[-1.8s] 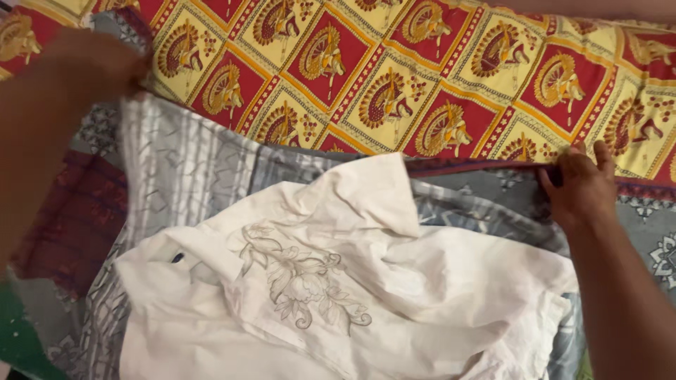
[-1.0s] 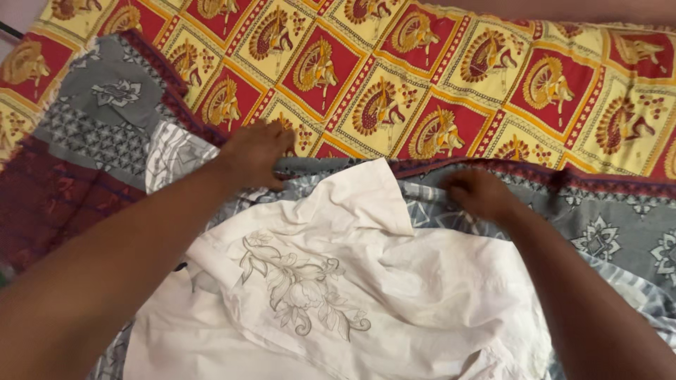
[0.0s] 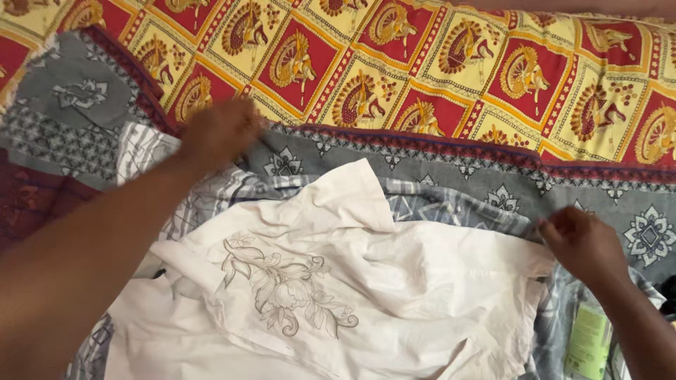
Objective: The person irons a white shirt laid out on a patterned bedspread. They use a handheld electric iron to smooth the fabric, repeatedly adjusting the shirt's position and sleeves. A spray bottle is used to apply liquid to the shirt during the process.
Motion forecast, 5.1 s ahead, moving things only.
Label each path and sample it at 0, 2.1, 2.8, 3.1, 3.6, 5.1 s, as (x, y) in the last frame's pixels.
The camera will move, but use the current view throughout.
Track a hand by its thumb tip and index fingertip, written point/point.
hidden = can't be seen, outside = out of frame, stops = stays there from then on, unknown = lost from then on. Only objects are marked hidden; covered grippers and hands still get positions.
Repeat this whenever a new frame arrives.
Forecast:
white embroidered shirt: (322, 301) (312, 364) (311, 379) outside stops
grey and maroon floral bedspread: (412, 164) (449, 145) stops
left hand: (260, 131)/(246, 125) outside outside outside outside outside
right hand: (533, 226)/(544, 221) outside outside outside outside outside

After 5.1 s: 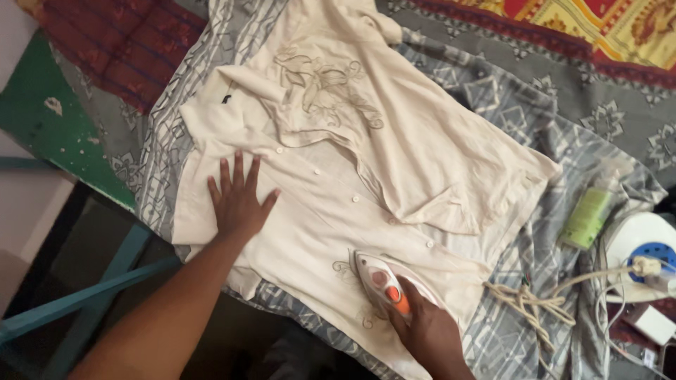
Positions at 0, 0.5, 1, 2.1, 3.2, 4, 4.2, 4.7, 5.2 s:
white embroidered shirt: (349, 190) (349, 190) (331, 148) (318, 141) (314, 138) (327, 155) (327, 155) (344, 158) (345, 147)
white and orange electric iron: (401, 296) (366, 265) (298, 194) (329, 203) (351, 216) (393, 278) (373, 266) (364, 249) (343, 251)
left hand: (277, 193)/(255, 158) (249, 157)/(221, 126) (190, 135)/(176, 151) (169, 137)/(179, 141) (188, 175)/(183, 187) (270, 195)/(261, 155) (266, 194)/(257, 157) (251, 265)/(259, 264) (245, 275)/(250, 272)
right hand: (389, 311)/(401, 274) (347, 269)/(368, 247) (270, 199)/(285, 174) (305, 208)/(316, 180) (332, 225)/(341, 192) (377, 287)/(384, 251) (356, 278)/(363, 243) (346, 266)/(350, 230) (329, 272)/(317, 239)

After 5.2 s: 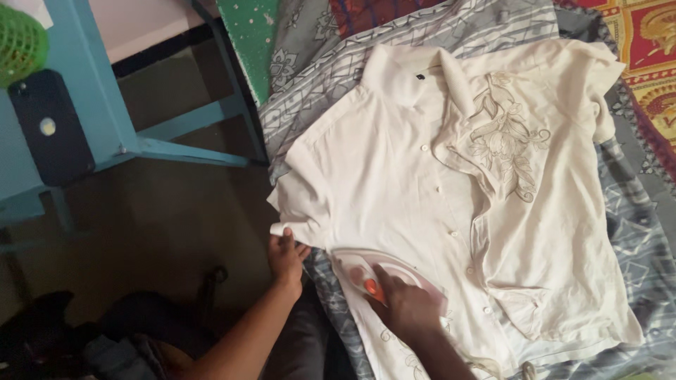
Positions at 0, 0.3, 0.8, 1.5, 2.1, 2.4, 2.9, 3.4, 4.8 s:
white embroidered shirt: (454, 206) (461, 205) (455, 200) (452, 190) (456, 188) (456, 188) (461, 183) (467, 193) (465, 229)
white and orange electric iron: (380, 285) (366, 276) (422, 290) (354, 138) (386, 230) (390, 177) (390, 173) (403, 183) (396, 256)
left hand: (287, 230)/(289, 229) (287, 221)/(276, 222) (354, 187)/(351, 142) (304, 126)/(300, 136) (342, 135)/(349, 113) (354, 136)/(359, 88) (370, 84)/(386, 50) (405, 68)/(395, 58) (388, 166)/(421, 130)
right hand: (367, 299)/(376, 261) (349, 284)/(372, 257) (411, 294)/(439, 281) (339, 143)/(369, 129) (370, 234)/(404, 218) (375, 179)/(404, 167) (373, 178)/(403, 161) (385, 185)/(416, 170) (374, 250)/(414, 238)

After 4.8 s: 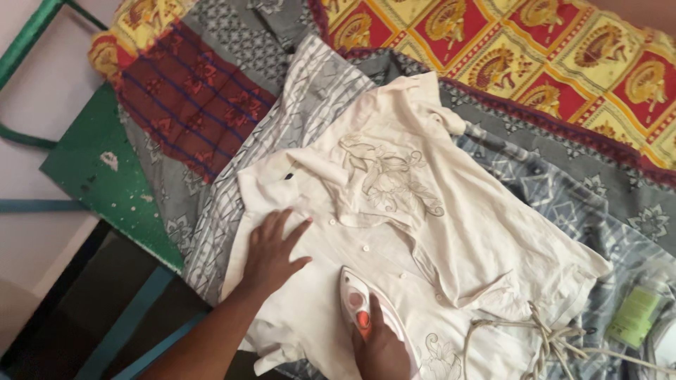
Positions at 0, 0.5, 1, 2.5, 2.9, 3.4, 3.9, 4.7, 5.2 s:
white embroidered shirt: (401, 248) (401, 248) (401, 248) (401, 248) (401, 248) (401, 248) (401, 248) (391, 240) (377, 232)
white and orange electric iron: (369, 317) (377, 296) (407, 300) outside outside outside (471, 378) (351, 292) (302, 251)
left hand: (308, 258)/(308, 219) (323, 256)/(315, 213) (326, 248)/(315, 209) (317, 241)/(291, 207) (326, 247)/(294, 217) (324, 268)/(306, 232) (300, 265)/(277, 231) (231, 239)/(225, 251) (226, 206)/(218, 213)
right hand: (349, 327)/(372, 290) (358, 301)/(379, 268) (391, 305)/(416, 277) outside/(505, 375) outside outside/(543, 369) outside/(473, 355) (344, 304)/(352, 271) (290, 265)/(302, 231)

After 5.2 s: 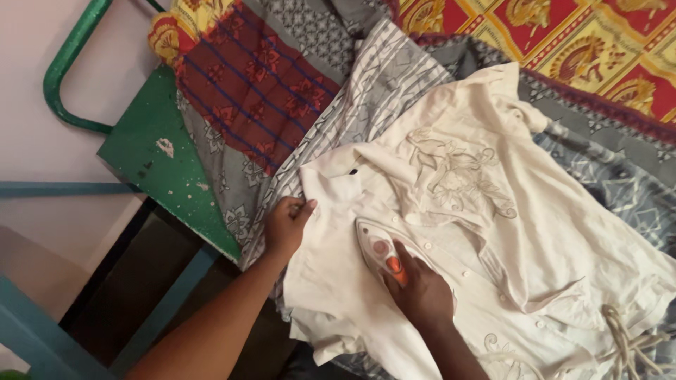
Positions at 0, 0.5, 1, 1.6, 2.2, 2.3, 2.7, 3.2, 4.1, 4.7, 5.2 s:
white embroidered shirt: (465, 243) (459, 252) (459, 252) (459, 252) (459, 252) (459, 252) (459, 252) (470, 241) (495, 276) stops
white and orange electric iron: (395, 262) (377, 223) (492, 340) (516, 329) outside outside outside outside outside outside outside
left hand: (312, 203)/(301, 209) (319, 198)/(312, 194) (359, 228)/(358, 189) (364, 233)/(359, 190) (362, 236)/(357, 190) (364, 238)/(355, 189) (482, 331)/(495, 318) outside outside (402, 297)/(411, 263) (378, 255)/(368, 219)
right hand: (382, 275)/(396, 240) (364, 251)/(385, 222) (426, 345)/(454, 318) (419, 323)/(436, 289) (465, 360)/(495, 345) outside/(502, 373) outside outside outside outside outside/(556, 377)

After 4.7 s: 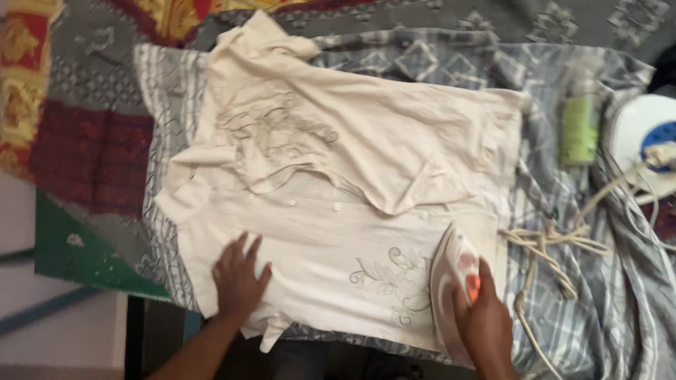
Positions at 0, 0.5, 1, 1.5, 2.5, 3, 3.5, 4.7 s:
white embroidered shirt: (338, 201) (338, 201) (311, 216) (338, 222) (295, 210) (295, 210) (309, 211) (310, 204)
white and orange electric iron: (459, 290) (365, 280) (519, 331) (530, 321) stops
green spray bottle: (579, 119) (579, 119) (579, 119) (579, 119) (579, 119) (568, 152) (457, 276) (351, 293)
left hand: (269, 266)/(256, 237) (218, 249)/(186, 228) (327, 244)/(325, 217) (312, 323)/(328, 316) (300, 296)/(302, 273) (231, 264)/(223, 227) (217, 271)/(200, 276) (246, 313)/(207, 269)
right hand: (455, 288)/(485, 262) (405, 297)/(402, 253) (530, 315)/(564, 299) (457, 295)/(448, 270) (487, 248)/(517, 233) (542, 144)/(593, 113) (435, 280)/(417, 241) (312, 303)/(326, 287)

